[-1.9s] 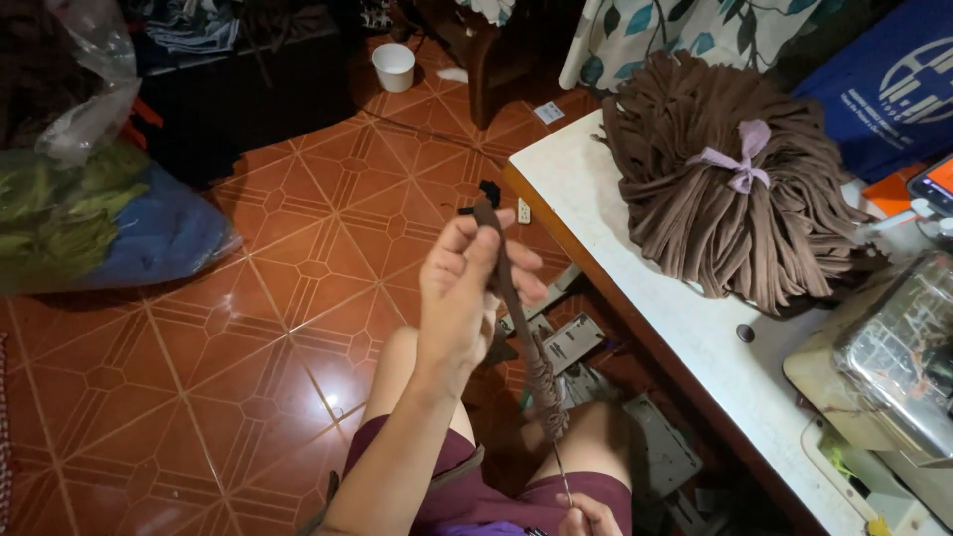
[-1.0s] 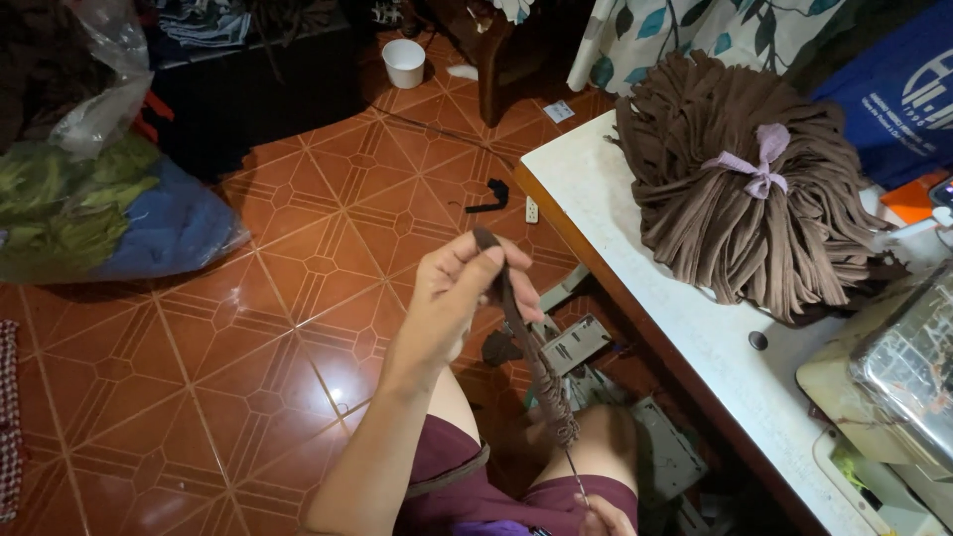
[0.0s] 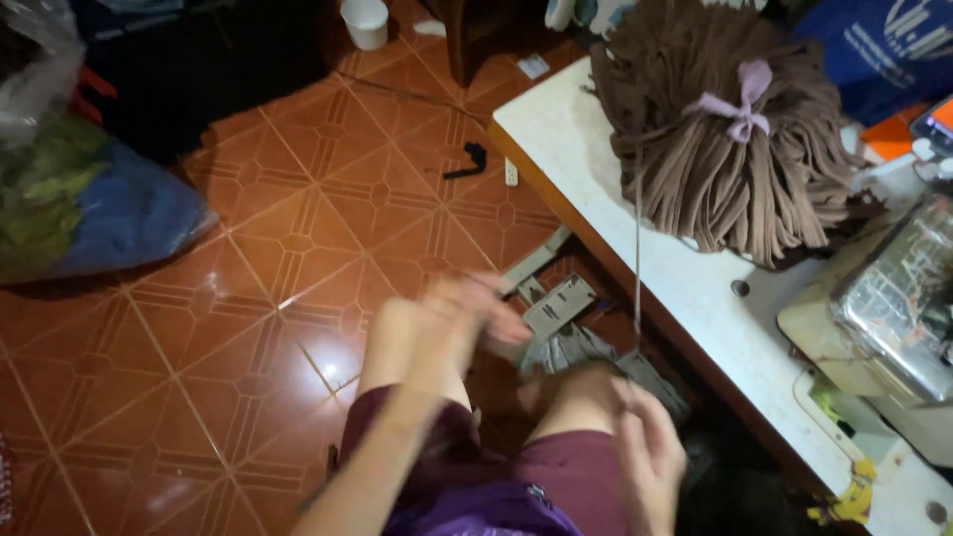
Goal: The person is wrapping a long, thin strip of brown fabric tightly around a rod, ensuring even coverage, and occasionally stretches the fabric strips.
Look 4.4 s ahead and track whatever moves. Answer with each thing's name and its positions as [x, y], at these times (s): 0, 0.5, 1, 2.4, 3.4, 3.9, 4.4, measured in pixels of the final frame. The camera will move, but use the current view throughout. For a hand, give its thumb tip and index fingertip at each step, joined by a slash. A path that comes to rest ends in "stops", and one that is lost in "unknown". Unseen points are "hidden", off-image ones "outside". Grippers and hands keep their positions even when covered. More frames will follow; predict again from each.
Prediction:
thin metal rod: [637, 261] [382, 284] [507, 409] [514, 307] [472, 357] [432, 443] [671, 300]
brown fabric strip: [484, 331] [455, 359] [314, 463] [428, 452] [457, 437] [412, 475] hidden
left hand: [473, 292]/[500, 302] [419, 264]/[440, 265] unknown
right hand: [613, 417]/[609, 393] [511, 409]/[516, 441] outside [580, 428]/[576, 418] [540, 444]/[535, 429] [462, 457]/[453, 456] [655, 437]/[632, 424]

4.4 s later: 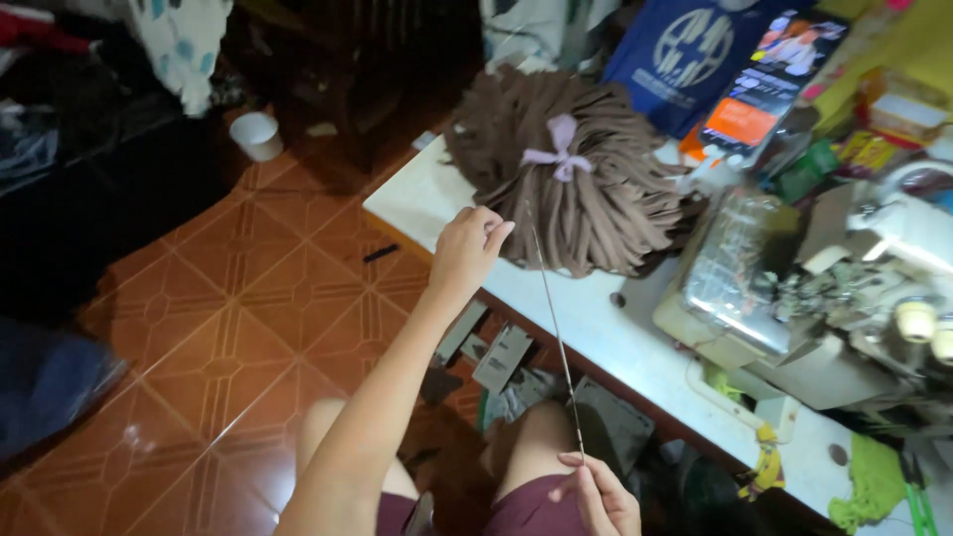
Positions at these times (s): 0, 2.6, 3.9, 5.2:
thin metal rod: [557, 328] [424, 322] [445, 203] [430, 333]
brown fabric strip: hidden [379, 406] hidden [434, 449]
left hand: [505, 222]/[494, 220] [385, 412]/[376, 404] [811, 63]/[840, 19] [455, 440]/[454, 433]
right hand: [578, 463]/[556, 456] [493, 406]/[482, 414] [542, 310]/[532, 309] [460, 437]/[463, 451]

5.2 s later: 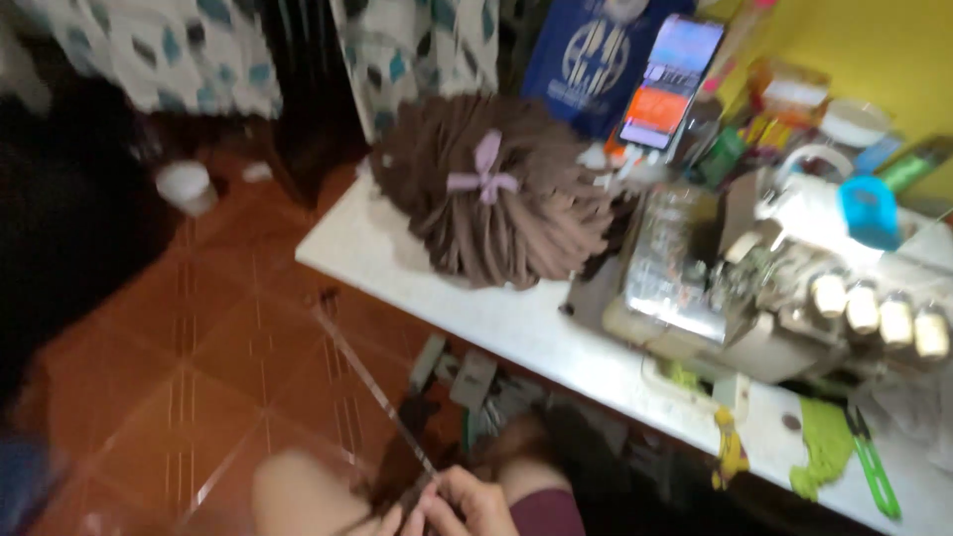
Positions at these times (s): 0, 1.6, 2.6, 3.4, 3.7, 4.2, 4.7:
thin metal rod: [375, 390] [460, 457] [542, 464] [538, 466] [527, 461] [518, 449] [520, 467]
brown fabric strip: [405, 503] [280, 406] [476, 358] [486, 372] [478, 363] [459, 358] [458, 374]
left hand: [425, 488]/[423, 482] [296, 411]/[294, 392] [481, 355]/[486, 362] [492, 356]/[494, 384] [489, 351]/[497, 367] [455, 338]/[474, 339] [469, 360]/[484, 380]
right hand: [421, 495]/[427, 509] outside outside outside outside outside outside

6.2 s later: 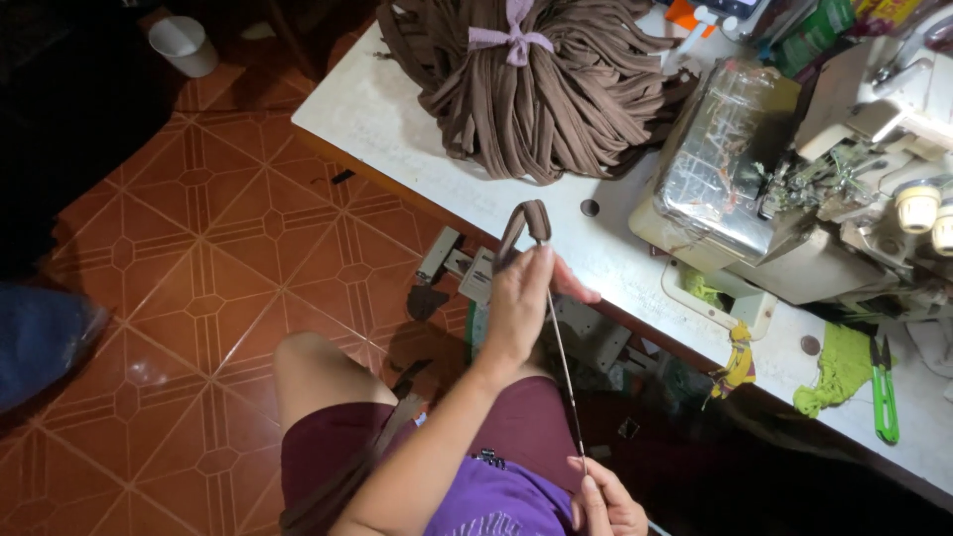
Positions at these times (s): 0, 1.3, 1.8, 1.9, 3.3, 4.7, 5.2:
thin metal rod: [563, 357] [552, 347] [566, 332] [546, 338] [544, 325] [553, 307] [548, 306]
brown fabric strip: [524, 220] [521, 252] [512, 201] [514, 277] [534, 318] [539, 310] [529, 313]
left hand: [553, 249]/[583, 281] [502, 203]/[545, 242] [531, 245]/[571, 253] [497, 193]/[531, 223] [499, 202]/[543, 231] [481, 192]/[517, 160] [489, 212]/[500, 168]
right hand: [586, 475]/[572, 456] [586, 478]/[570, 460] [598, 463]/[581, 447] [586, 472]/[569, 457] [573, 455]/[564, 461] [590, 449]/[581, 444] [586, 449]/[577, 446]

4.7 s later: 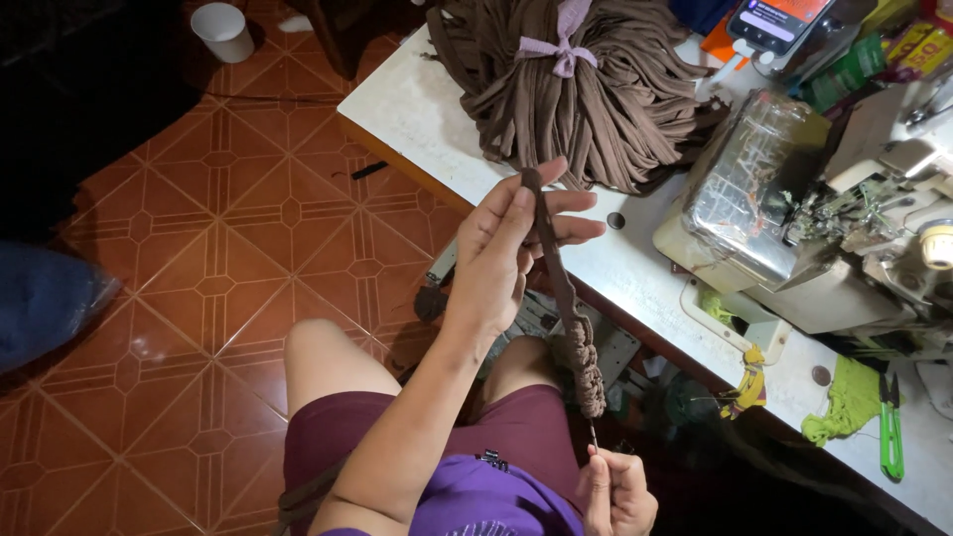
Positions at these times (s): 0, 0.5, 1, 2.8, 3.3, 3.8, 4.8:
thin metal rod: [570, 316] [566, 314] [568, 315] [509, 363] [647, 305] [434, 359] hidden
brown fabric strip: [570, 310] [564, 310] [564, 307] [448, 294] [467, 282] [434, 363] hidden
left hand: [527, 192]/[563, 166] [537, 210]/[547, 170] [553, 231]/[559, 198] [356, 176]/[350, 186] [465, 269]/[479, 285] [384, 293]/[389, 303] unknown
right hand: [597, 457]/[589, 453] [593, 457]/[584, 454] [589, 456]/[578, 454] [630, 480]/[626, 498] [632, 431]/[618, 439] [465, 398]/[480, 427] unknown

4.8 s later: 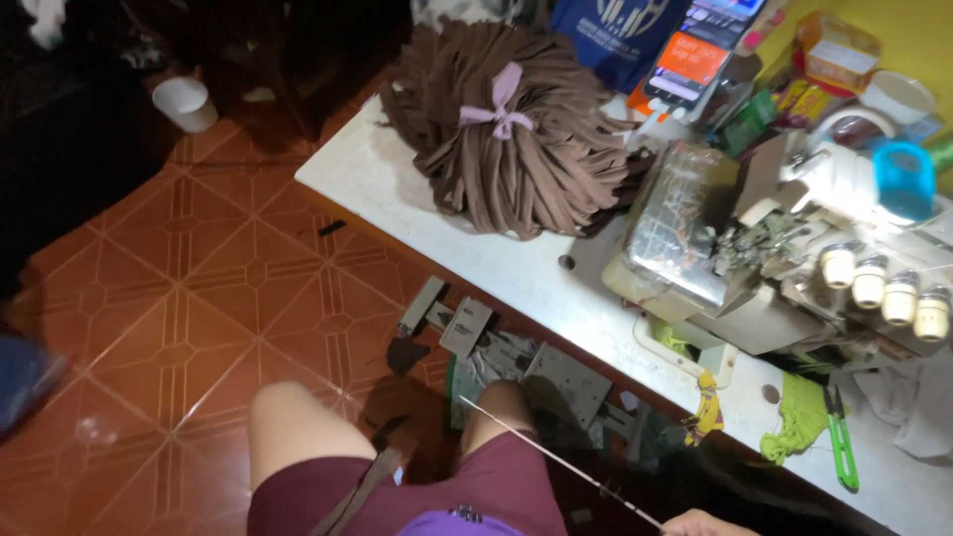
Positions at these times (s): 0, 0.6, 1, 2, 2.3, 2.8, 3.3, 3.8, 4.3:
thin metal rod: hidden [562, 411] [397, 354] [527, 336] [543, 249] [453, 41] [457, 63] [473, 109] [488, 342]
brown fabric strip: hidden hidden hidden hidden hidden [462, 172] [442, 272] [420, 289] [410, 236]

